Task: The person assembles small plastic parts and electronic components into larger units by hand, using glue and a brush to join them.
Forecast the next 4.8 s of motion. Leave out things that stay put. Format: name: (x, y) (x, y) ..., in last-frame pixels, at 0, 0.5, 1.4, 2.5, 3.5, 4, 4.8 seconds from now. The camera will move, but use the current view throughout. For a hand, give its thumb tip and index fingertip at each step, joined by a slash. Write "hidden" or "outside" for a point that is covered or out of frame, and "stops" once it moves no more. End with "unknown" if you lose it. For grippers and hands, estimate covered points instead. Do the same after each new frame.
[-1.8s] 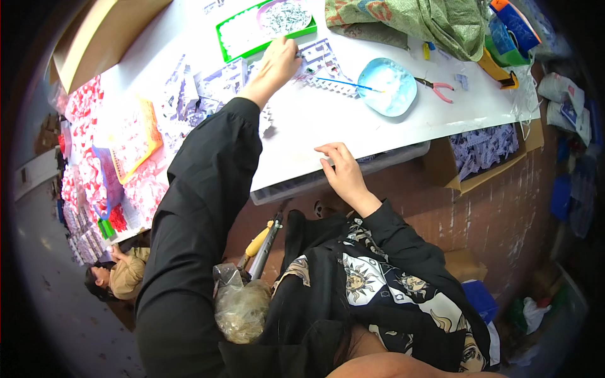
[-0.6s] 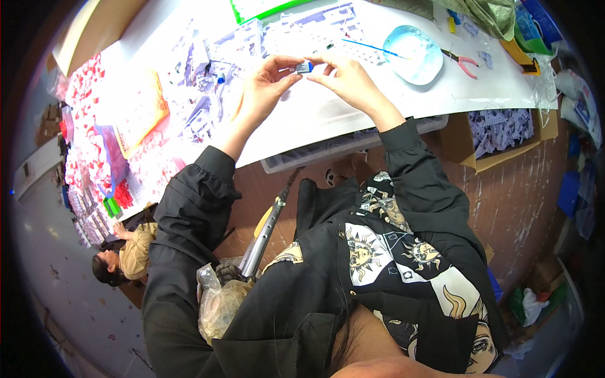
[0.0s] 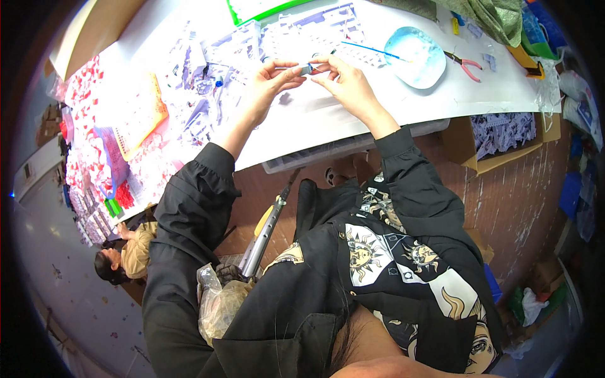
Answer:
small motor with blue gear and wires: (307, 69) (317, 75) (327, 93) (337, 92) stops
left hand: (296, 70)/(297, 64) (281, 34)/(277, 31) outside outside (316, 138)/(308, 112) (313, 135)/(313, 111) (294, 136)/(289, 127)
right hand: (314, 80)/(312, 62) (321, 82)/(321, 71) (332, 100)/(333, 89) (340, 99)/(342, 85) outside outside (308, 98)/(286, 93)

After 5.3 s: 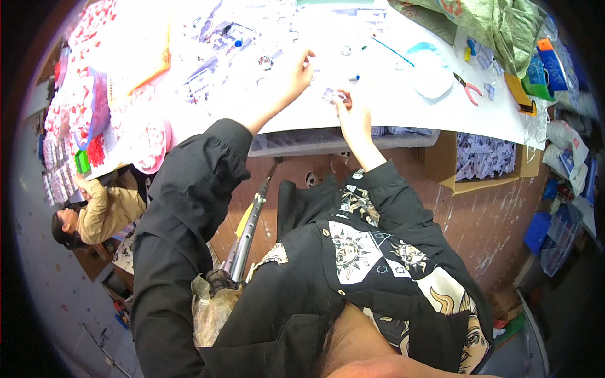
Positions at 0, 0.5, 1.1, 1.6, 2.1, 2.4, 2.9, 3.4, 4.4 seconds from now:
tiny white plastic gear: hidden hidden hidden outside (293, 33) (313, 91) hidden hidden hidden
left hand: (308, 64)/(311, 57) (306, 4)/(305, 0) outside outside (290, 34)/(290, 33) (311, 94)/(309, 94) (327, 94)/(324, 93) (323, 99)/(323, 97) (331, 101)/(330, 93)
right hand: (335, 101)/(340, 93) (347, 121)/(349, 110) (379, 129)/(383, 118) (367, 13)/(368, 9) outside (345, 1)/outside outside (366, 15)/(365, 8) (340, 104)/(341, 102)

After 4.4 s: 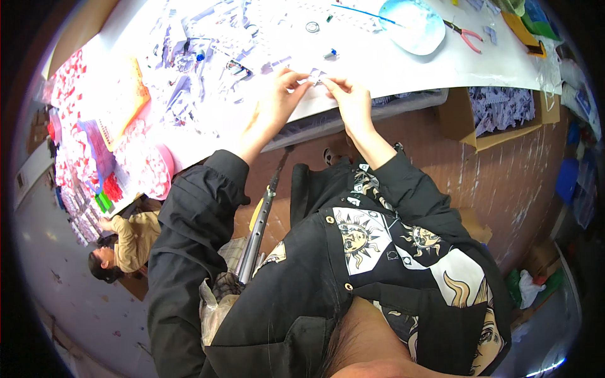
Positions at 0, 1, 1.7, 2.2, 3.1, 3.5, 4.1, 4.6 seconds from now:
small motor with blue gear and wires: (330, 54) (330, 54) (325, 65) stops
left hand: (311, 85)/(309, 77) (313, 77)/(309, 66) (319, 77)/(312, 62) (323, 76)/(316, 61) stops
right hand: (324, 85)/(326, 82) (337, 71)/(340, 55) (334, 68)/(333, 60) (333, 69)/(333, 61) (338, 69)/(334, 61) (342, 70)/(337, 58) (335, 68)/(329, 58) (336, 70)/(331, 61)

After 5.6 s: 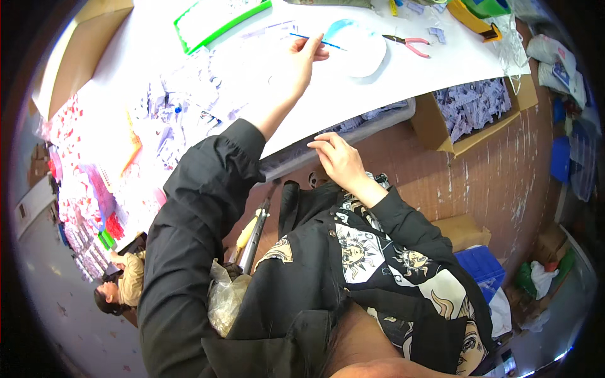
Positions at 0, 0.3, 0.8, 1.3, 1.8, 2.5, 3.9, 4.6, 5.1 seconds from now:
blue glue brush: (320, 42) (316, 47) (322, 48) (314, 53) (321, 74) (315, 71) (315, 76) stops
left hand: (317, 34)/(318, 41) (318, 45)/(322, 44) (317, 47)/(320, 45) (304, 59)/(302, 57) (307, 86)/(305, 82) (299, 87)/(298, 89) (302, 95)/(299, 96) (302, 90)/(302, 95) (297, 90)/(302, 96)
right hand: (320, 151)/(314, 145) (312, 146)/(308, 143) (341, 118)/(338, 110) (353, 99)/(348, 95) (370, 62)/(376, 58) (363, 72)/(369, 65) (368, 71)/(371, 66) stops

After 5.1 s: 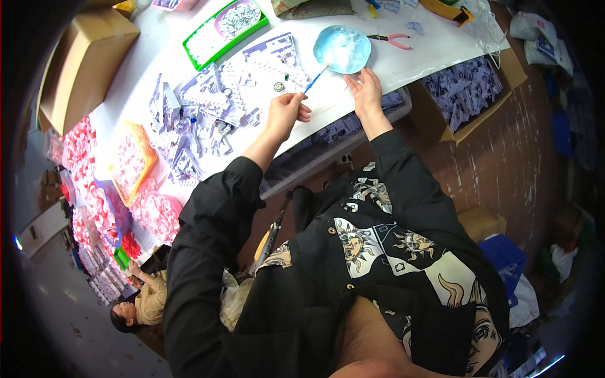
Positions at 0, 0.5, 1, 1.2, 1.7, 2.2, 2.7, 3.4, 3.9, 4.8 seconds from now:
blue glue brush: (313, 82) (313, 80) (315, 79) (315, 83) (306, 78) (310, 90) (304, 93) (332, 94) (315, 94) (317, 80)
left hand: (301, 93)/(307, 99) (301, 93)/(306, 99) (307, 97)/(305, 102) (308, 100)/(304, 102) (295, 101)/(291, 103) (301, 110)/(299, 107) (300, 110)/(296, 108) (323, 109)/(323, 114) (308, 111)/(305, 110) (311, 98)/(307, 96)
right hand: (363, 68)/(365, 67) (363, 68)/(363, 67) (360, 82)/(361, 79) (361, 96)/(361, 90) (368, 117)/(369, 109) (368, 128)/(368, 121) (368, 132)/(368, 126) (369, 132)/(369, 125) (356, 108)/(351, 103) (367, 72)/(364, 71)

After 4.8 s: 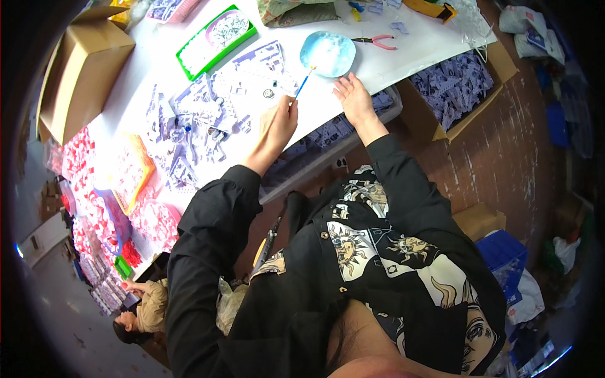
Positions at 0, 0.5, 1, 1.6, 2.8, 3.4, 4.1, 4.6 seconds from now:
blue glue brush: (302, 86) (300, 86) (291, 93) (260, 113) (248, 134) (252, 134) stops
left hand: (297, 104)/(293, 102) (292, 102)/(290, 102) (283, 109)/(279, 106) (241, 134)/(245, 133) (240, 147)/(239, 142) (244, 147)/(243, 144) (243, 143)/(244, 139) (245, 142)/(245, 139)

